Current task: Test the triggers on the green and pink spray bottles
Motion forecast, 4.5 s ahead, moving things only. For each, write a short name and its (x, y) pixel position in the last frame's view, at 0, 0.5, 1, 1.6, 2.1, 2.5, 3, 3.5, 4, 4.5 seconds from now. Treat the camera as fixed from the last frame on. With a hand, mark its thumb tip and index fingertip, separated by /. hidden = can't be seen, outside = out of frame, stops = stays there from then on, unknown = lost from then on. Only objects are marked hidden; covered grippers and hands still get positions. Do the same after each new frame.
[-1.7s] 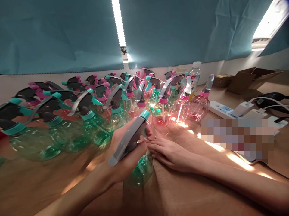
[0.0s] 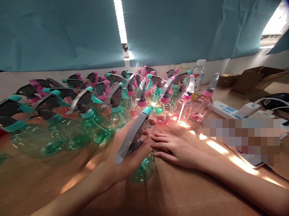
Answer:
green spray bottle with grey and teal trigger: (140, 158) (133, 151) (131, 151) (130, 151) (129, 146) (135, 149) (134, 148) (133, 149) (131, 146) (132, 144)
left hand: (151, 139)/(158, 123) (142, 137)/(148, 119) (141, 135)/(147, 121) (138, 133)/(139, 130) (142, 128)/(145, 113) (143, 131)/(146, 114) (146, 134)/(152, 115) (143, 135)/(152, 110) (142, 130)/(147, 113) (142, 129)/(142, 109)
right hand: (156, 156)/(148, 147) (156, 156)/(149, 145) (157, 156)/(149, 145) (157, 155)/(148, 145) (157, 155)/(148, 145) (140, 184)/(140, 129) (131, 178)/(132, 133) (157, 172)/(150, 141) (162, 168)/(154, 141) (164, 166)/(155, 142)

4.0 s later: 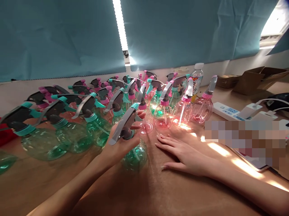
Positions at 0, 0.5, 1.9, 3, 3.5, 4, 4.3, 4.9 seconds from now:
left hand: (143, 133)/(147, 117) (143, 132)/(142, 112) (142, 133)/(145, 111) (144, 133)/(146, 108) (142, 135)/(145, 121) (141, 135)/(145, 123) (143, 134)/(145, 112) (145, 132)/(146, 112)

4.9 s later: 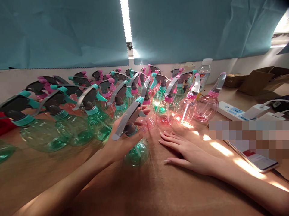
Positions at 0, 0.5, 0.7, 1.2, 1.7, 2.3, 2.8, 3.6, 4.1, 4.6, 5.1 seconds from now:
green spray bottle with grey and teal trigger: (134, 143) (134, 143) (134, 144) (136, 150) (138, 151) (103, 170) outside (19, 146) (16, 139) stops
green spray bottle with grey and teal trigger: (38, 130) (38, 130) (38, 130) (38, 130) (38, 130) (38, 130) (38, 130) (39, 141) (14, 162) (59, 207) (143, 155)
left hand: (148, 127)/(151, 107) (148, 128)/(151, 112) (146, 130)/(149, 117) (150, 133)/(152, 127) (161, 148)/(151, 112) (96, 180)/(88, 149) outside outside outside outside/(64, 177) (156, 178)/(141, 145)

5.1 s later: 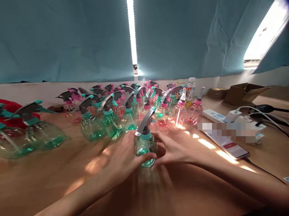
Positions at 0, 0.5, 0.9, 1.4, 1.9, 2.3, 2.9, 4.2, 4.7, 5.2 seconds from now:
green spray bottle with grey and teal trigger: (145, 145) (144, 142) (141, 140) (140, 141) (140, 141) (139, 140) (140, 140) (144, 139) stops
left hand: (155, 154)/(144, 136) (157, 127)/(157, 116) (149, 124)/(152, 115) (147, 125)/(151, 118) unknown

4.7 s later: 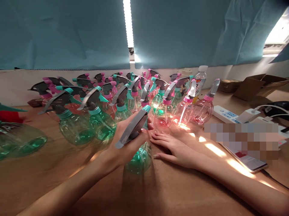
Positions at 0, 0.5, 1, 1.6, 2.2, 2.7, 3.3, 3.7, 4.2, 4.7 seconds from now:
left hand: (146, 134)/(152, 130) (146, 129)/(151, 119) (151, 129)/(152, 115) stops

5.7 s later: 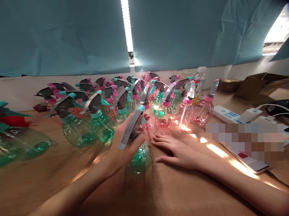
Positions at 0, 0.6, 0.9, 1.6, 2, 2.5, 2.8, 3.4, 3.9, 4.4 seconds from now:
green spray bottle with grey and teal trigger: (137, 150) (137, 151) (136, 152) (133, 155) (135, 154) (137, 153) (137, 151) (82, 183) (13, 176) (42, 147)
left hand: (144, 133)/(147, 123) (145, 131)/(149, 121) (144, 132)/(150, 120) (142, 135)/(146, 133) (147, 132)/(150, 118) (152, 136)/(144, 114) (149, 150)/(143, 131) (90, 189)/(91, 162) (17, 181)/(16, 163) (46, 149)/(38, 133)
right hand: (158, 162)/(150, 142) (157, 163)/(150, 142) (158, 163)/(150, 142) (158, 163)/(149, 143) (158, 163)/(149, 143) (157, 163)/(149, 144) (156, 167)/(149, 146) (117, 190)/(117, 160) (35, 149)/(39, 134) (53, 130)/(61, 111)

